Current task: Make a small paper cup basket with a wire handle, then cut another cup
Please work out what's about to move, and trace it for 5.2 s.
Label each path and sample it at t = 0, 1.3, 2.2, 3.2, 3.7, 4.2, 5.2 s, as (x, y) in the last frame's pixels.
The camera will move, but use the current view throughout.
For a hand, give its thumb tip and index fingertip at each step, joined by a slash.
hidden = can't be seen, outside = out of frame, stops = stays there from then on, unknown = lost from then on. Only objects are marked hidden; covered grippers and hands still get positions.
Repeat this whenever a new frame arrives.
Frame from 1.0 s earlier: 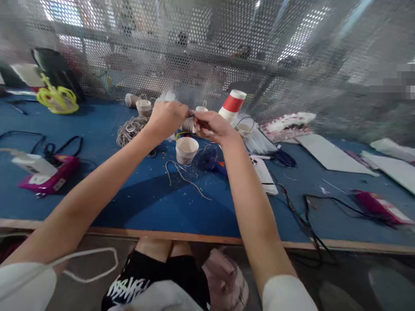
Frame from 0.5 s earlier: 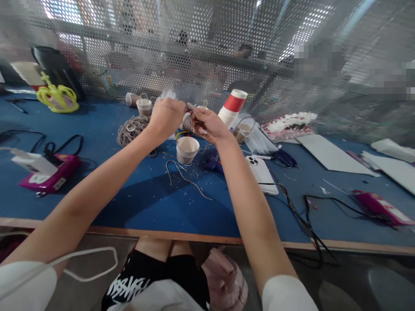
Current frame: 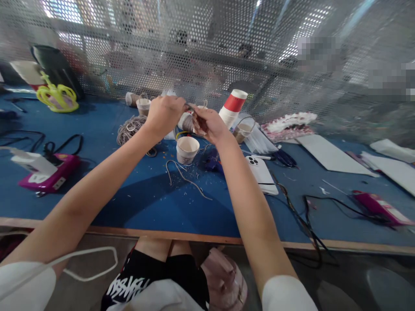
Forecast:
thin metal wire: (188, 106) (186, 104) (191, 112) (194, 111) (199, 110) (200, 112) (193, 107)
left hand: (185, 106)/(180, 113) (177, 99)/(176, 105) (186, 115)/(187, 114) (188, 111)/(188, 116) (192, 125)/(197, 116) (192, 119)/(192, 110) (188, 99)/(186, 113)
right hand: (191, 103)/(195, 116) (192, 97)/(194, 116) (197, 99)/(198, 114) (196, 103)/(198, 114) (203, 97)/(208, 112) (217, 84)/(206, 110) (197, 104)/(201, 117)

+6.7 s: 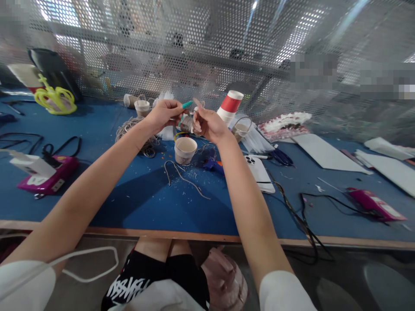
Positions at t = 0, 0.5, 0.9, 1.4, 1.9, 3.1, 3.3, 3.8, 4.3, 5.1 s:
thin metal wire: (191, 109) (192, 105) (192, 104) (191, 101) (191, 98) (191, 92) (192, 93) (192, 93) (192, 92) (185, 97)
left hand: (187, 104)/(183, 113) (182, 106)/(185, 111) (181, 104)/(183, 107) (180, 102)/(182, 109) (179, 101)/(181, 106) (179, 103)/(184, 102) (179, 105)/(183, 104) (181, 105)/(185, 109) (181, 109)/(182, 110) (176, 99)/(180, 112)
right hand: (194, 98)/(196, 116) (199, 103)/(201, 113) (199, 100)/(201, 112) (207, 92)/(196, 111) (197, 100)/(198, 114) (200, 99)/(200, 107) (201, 99)/(201, 109) (200, 99)/(202, 110) (200, 98)/(201, 111) (187, 104)/(188, 117)

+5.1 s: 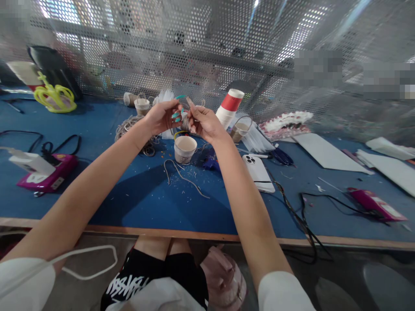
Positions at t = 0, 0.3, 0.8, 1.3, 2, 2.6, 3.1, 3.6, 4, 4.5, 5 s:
thin metal wire: (185, 95) (184, 96) (186, 102) (188, 112) (190, 125) (188, 130) (189, 130) (187, 132) (186, 132) (185, 131) (188, 126)
left hand: (176, 97)/(180, 110) (178, 100)/(179, 108) (178, 99)/(179, 109) (188, 99)/(186, 113) (186, 117)/(186, 126) (187, 161)/(184, 124) (185, 157)/(183, 133) (183, 158)/(179, 133) (182, 156)/(179, 138) (183, 155)/(177, 140) (175, 140)/(173, 125)
right hand: (187, 102)/(188, 116) (186, 102)/(189, 117) (189, 99)/(188, 115) (190, 112)/(192, 117) (193, 129)/(195, 132) (193, 134)/(196, 136) (190, 133)/(195, 138) (190, 133)/(196, 138) (189, 131)/(194, 140) (188, 132)/(191, 140) (196, 122)/(195, 130)

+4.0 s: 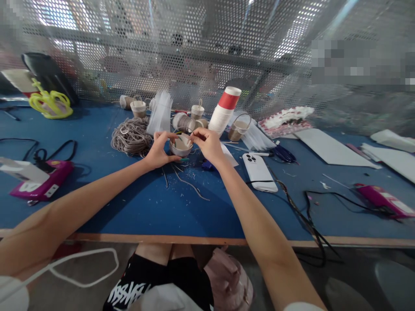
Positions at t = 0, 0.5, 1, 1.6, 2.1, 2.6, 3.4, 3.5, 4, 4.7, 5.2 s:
thin metal wire: (183, 133) (181, 132) (183, 127) (183, 124) (186, 124) (186, 127) (188, 127) (188, 127) (186, 133) stops
left hand: (180, 157)/(176, 139) (180, 156)/(174, 142) (171, 141)/(169, 126) (175, 128)/(172, 134) (176, 130)/(171, 135) (177, 133)/(173, 136) (180, 144)/(177, 134) (180, 145)/(175, 136) (181, 146)/(183, 140) (179, 141)/(178, 148) (179, 135)/(177, 141)
right hand: (185, 132)/(191, 140) (184, 133)/(188, 141) (192, 122)/(192, 131) (191, 126)/(188, 133) (197, 120)/(195, 136) (196, 120)/(199, 137) (197, 119)/(199, 134) (196, 120)/(198, 134) (207, 111)/(196, 130) (192, 125)/(195, 140) (193, 125)/(198, 139)

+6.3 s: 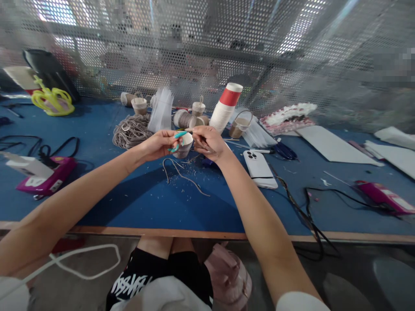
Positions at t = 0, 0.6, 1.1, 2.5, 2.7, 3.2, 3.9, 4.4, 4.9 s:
thin metal wire: (188, 130) (186, 127) (187, 126) (182, 125) (183, 129) (183, 132) (186, 126) (185, 125) (184, 119)
left hand: (184, 140)/(179, 142) (179, 135)/(178, 135) (179, 137)/(178, 134) (171, 133)/(171, 133) (177, 140)/(174, 142) (178, 146)/(179, 143) (177, 138)/(176, 135) (179, 132)/(176, 135) (173, 126)/(170, 127)
right hand: (189, 128)/(199, 140) (199, 111)/(196, 133) (198, 115)/(197, 133) (198, 111)/(191, 133) (194, 113)/(188, 139) (183, 126)/(190, 143) (196, 114)/(197, 132) (196, 112)/(192, 134) (201, 116)/(195, 135)

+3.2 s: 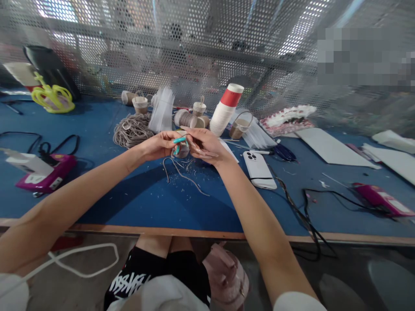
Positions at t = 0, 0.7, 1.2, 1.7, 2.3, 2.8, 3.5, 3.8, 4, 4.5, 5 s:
thin metal wire: (184, 131) (187, 126) (186, 124) (185, 118) (185, 121) (186, 115) (183, 118) (185, 118) (184, 116) stops
left hand: (179, 145)/(179, 142) (178, 137)/(176, 134) (180, 131)/(177, 134) (173, 125)/(171, 127) (178, 126)/(175, 126) (172, 121)/(174, 123) (171, 118)/(171, 123) (168, 111)/(176, 125) (174, 122)/(176, 132) stops
right hand: (184, 125)/(191, 142) (197, 114)/(197, 132) (197, 112)/(192, 134) (203, 115)/(195, 135) (193, 124)/(192, 141) (202, 112)/(202, 134) (195, 117)/(197, 138) (194, 122)/(203, 141) (193, 122)/(199, 144) (199, 111)/(202, 138) (198, 112)/(204, 138)

